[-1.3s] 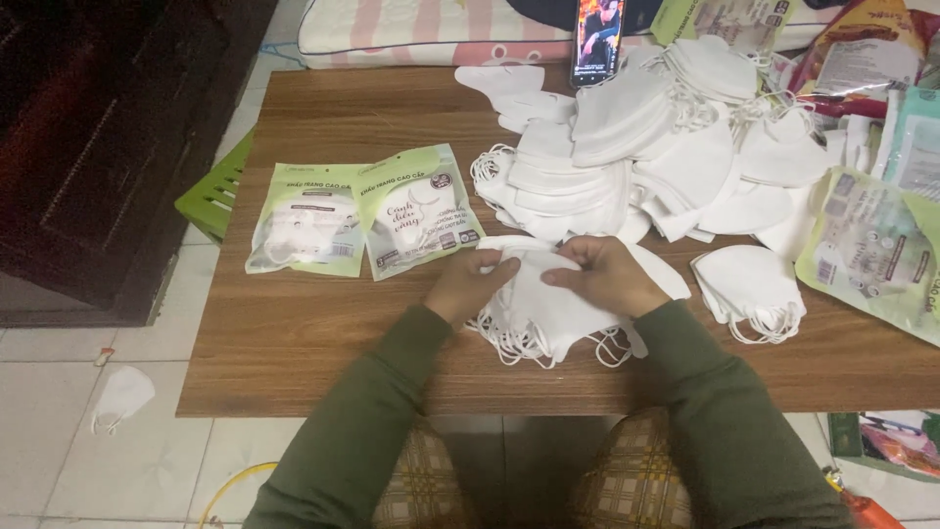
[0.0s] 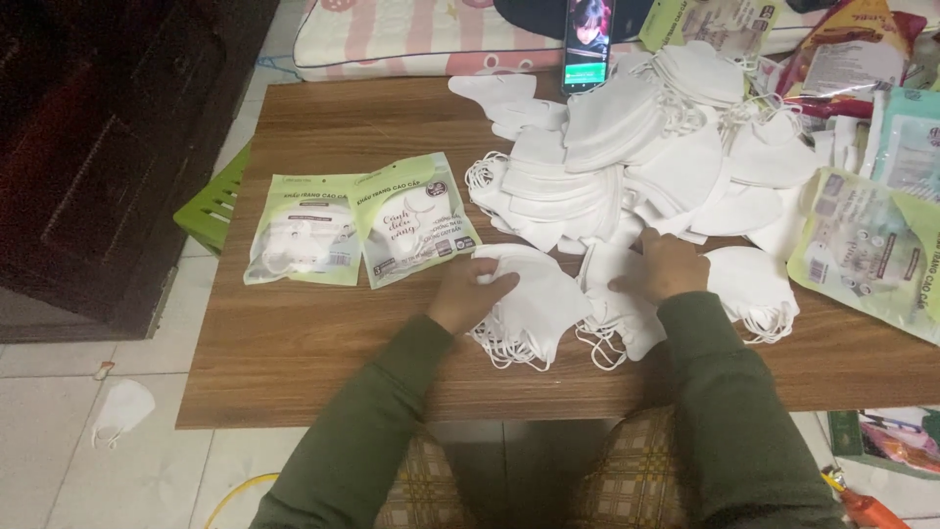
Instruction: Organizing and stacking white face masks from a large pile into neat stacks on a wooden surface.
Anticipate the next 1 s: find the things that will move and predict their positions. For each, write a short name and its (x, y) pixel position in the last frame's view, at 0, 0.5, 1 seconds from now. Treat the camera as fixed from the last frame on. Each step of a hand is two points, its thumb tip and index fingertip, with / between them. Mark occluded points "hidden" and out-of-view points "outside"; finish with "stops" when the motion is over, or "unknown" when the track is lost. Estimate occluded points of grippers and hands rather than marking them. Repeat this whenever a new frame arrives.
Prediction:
white folded face mask: (614, 276) (612, 273) (604, 228)
right hand: (618, 284)/(643, 250) (632, 271)/(637, 258) (635, 209)/(644, 204)

